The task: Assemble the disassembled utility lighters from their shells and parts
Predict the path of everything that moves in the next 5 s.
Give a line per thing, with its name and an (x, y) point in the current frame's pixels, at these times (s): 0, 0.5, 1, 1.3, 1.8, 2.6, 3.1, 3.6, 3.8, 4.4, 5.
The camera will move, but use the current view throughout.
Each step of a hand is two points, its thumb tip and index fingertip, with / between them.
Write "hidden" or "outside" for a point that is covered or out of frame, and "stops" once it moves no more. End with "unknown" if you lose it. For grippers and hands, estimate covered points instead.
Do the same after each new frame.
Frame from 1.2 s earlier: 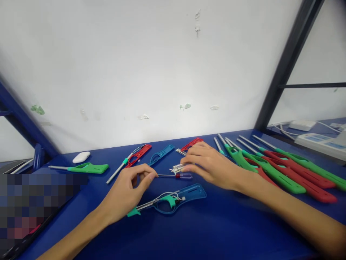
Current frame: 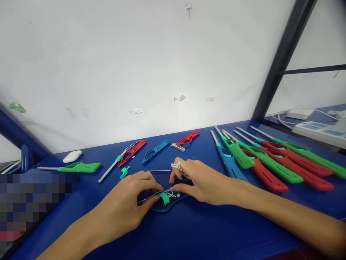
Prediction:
clear lighter gas tank with white valve: (181, 170) (181, 174) (181, 179) (180, 180) (178, 177) (177, 174) (175, 177) (177, 187) (179, 187) (184, 181) (181, 186)
left hand: (160, 194)/(167, 195) (160, 196)/(165, 200) (159, 195)/(159, 198) (156, 194)/(161, 200) (153, 195)/(159, 201) (158, 195)/(161, 200) (158, 195)/(160, 201) (157, 197)/(158, 201) (157, 197)/(160, 198) (166, 190)/(167, 201) (164, 191)/(168, 195)
right hand: (173, 188)/(179, 182) (171, 184)/(176, 184) (169, 186)/(171, 185) (169, 187)/(170, 184) (164, 188)/(171, 188) (166, 182)/(174, 186) (168, 185)/(171, 188) (174, 193)/(182, 197) (177, 193)/(184, 197) (178, 190)/(188, 191) (179, 189)/(192, 194)

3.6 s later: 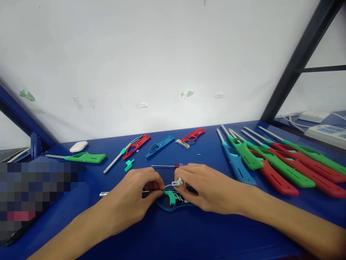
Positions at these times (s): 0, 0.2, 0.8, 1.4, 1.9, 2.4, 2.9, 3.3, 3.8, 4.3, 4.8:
clear lighter gas tank with white valve: (182, 183) (184, 183) (189, 177) (186, 182) stops
left hand: (161, 191)/(162, 195) (161, 191)/(164, 192) (171, 185)/(171, 195) (168, 186)/(172, 189) (171, 184)/(173, 191) (171, 184)/(174, 190) (170, 184)/(174, 189) (171, 185)/(173, 191) stops
right hand: (179, 189)/(186, 193) (182, 188)/(189, 192) (183, 186)/(193, 187) (184, 185)/(196, 190) (184, 185)/(196, 190) (183, 187)/(194, 190) stops

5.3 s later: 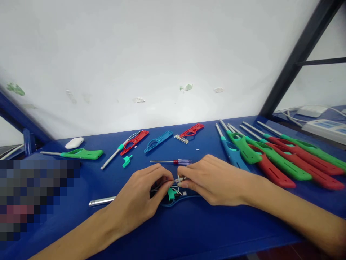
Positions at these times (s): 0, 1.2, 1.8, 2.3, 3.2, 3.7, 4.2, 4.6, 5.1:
clear lighter gas tank with white valve: (183, 179) (180, 180) (179, 178) (178, 178) (193, 177) (192, 177) (191, 175) (193, 178) (193, 179)
left hand: (169, 181)/(172, 187) (169, 180)/(173, 186) (168, 178)/(172, 182) (167, 177)/(171, 182) (173, 199)/(174, 184) (172, 198)/(174, 185) (173, 198)/(175, 176) (173, 199)/(174, 180) (171, 197)/(177, 182)
right hand: (181, 184)/(192, 185) (177, 185)/(187, 186) (176, 182)/(185, 183) (174, 183)/(183, 185) (183, 187)/(185, 183) (184, 181)/(183, 183) (183, 179)/(183, 179) (186, 184)/(183, 184) (186, 184)/(182, 184)

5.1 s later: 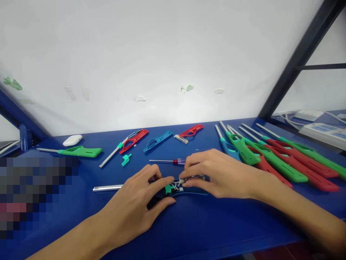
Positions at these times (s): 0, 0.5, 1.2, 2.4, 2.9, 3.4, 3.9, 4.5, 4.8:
blue lighter shell half: (158, 141) (158, 141) (158, 141) (158, 141) (158, 141) (158, 141) (158, 141) (153, 130) (158, 131)
left hand: (170, 197)/(176, 182) (170, 195)/(178, 184) (171, 196)/(182, 181) (170, 195)/(180, 185) (172, 194)/(175, 175) (140, 139)/(143, 142) (148, 152)/(148, 145) (133, 138)/(141, 133) (133, 139)/(143, 132)
right hand: (186, 183)/(181, 183) (187, 184)/(182, 187) (187, 185)/(183, 187) (190, 148)/(190, 150) (194, 145)/(189, 137) (199, 126)/(198, 119) (189, 131)/(186, 133) (179, 139)/(173, 128) (188, 119)/(186, 116)

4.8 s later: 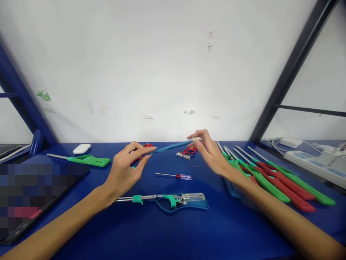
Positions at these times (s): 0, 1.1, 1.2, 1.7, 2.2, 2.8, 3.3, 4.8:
blue lighter body with metal tube and green trigger: (171, 201) (171, 201) (171, 201) (172, 203) (172, 202) (172, 202) (172, 189) (171, 189)
blue lighter shell half: (168, 147) (180, 191) (180, 194) (181, 199) (180, 198) (180, 198) (179, 186) (179, 188)
left hand: (148, 153)/(157, 148) (157, 194)/(161, 192) (157, 197)/(160, 196) (152, 204)/(158, 199) (158, 206)/(157, 202) (154, 204)/(152, 209) (157, 187)/(157, 184) (153, 184)/(159, 189)
right hand: (193, 139)/(190, 136) (187, 210)/(184, 191) (188, 213)/(184, 193) (188, 221)/(185, 197) (186, 213)/(181, 196) (184, 213)/(181, 200) (178, 195)/(177, 183) (175, 190)/(175, 194)

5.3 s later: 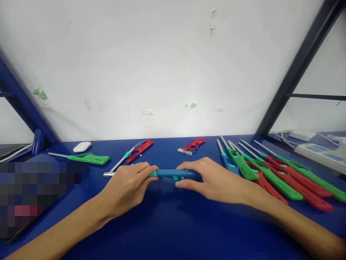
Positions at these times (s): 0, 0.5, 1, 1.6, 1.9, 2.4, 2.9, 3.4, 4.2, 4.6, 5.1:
blue lighter body with metal tube and green trigger: (174, 176) (171, 179) (169, 179) (168, 177) (162, 167) (168, 190) (170, 195) (170, 194) (170, 194) (168, 187) (163, 194)
blue lighter shell half: (182, 176) (179, 178) (178, 176) (177, 173) (172, 163) (180, 186) (182, 191) (182, 191) (182, 190) (180, 185) hidden
small screwdriver with red and purple handle: (176, 173) (176, 173) (176, 173) (176, 173) (176, 173) (187, 153) (198, 147) (197, 149) (196, 145) stops
left hand: (154, 176)/(159, 172) (159, 180)/(164, 177) (163, 187)/(169, 175) (162, 185)/(168, 171) (155, 174)/(160, 169) (163, 198)/(172, 181) (165, 204)/(173, 190) (166, 202)/(175, 190) (164, 202)/(174, 188) (162, 190)/(171, 189) (158, 187)/(169, 184)
right hand: (176, 182)/(178, 182) (178, 183)/(175, 183) (179, 160)/(173, 170) (179, 167)/(175, 164) (188, 153)/(186, 159) (194, 151)/(192, 153) (199, 163)/(201, 159) (199, 161)/(202, 161) (194, 158)/(198, 158) (189, 160)/(195, 159) (187, 164)/(195, 161)

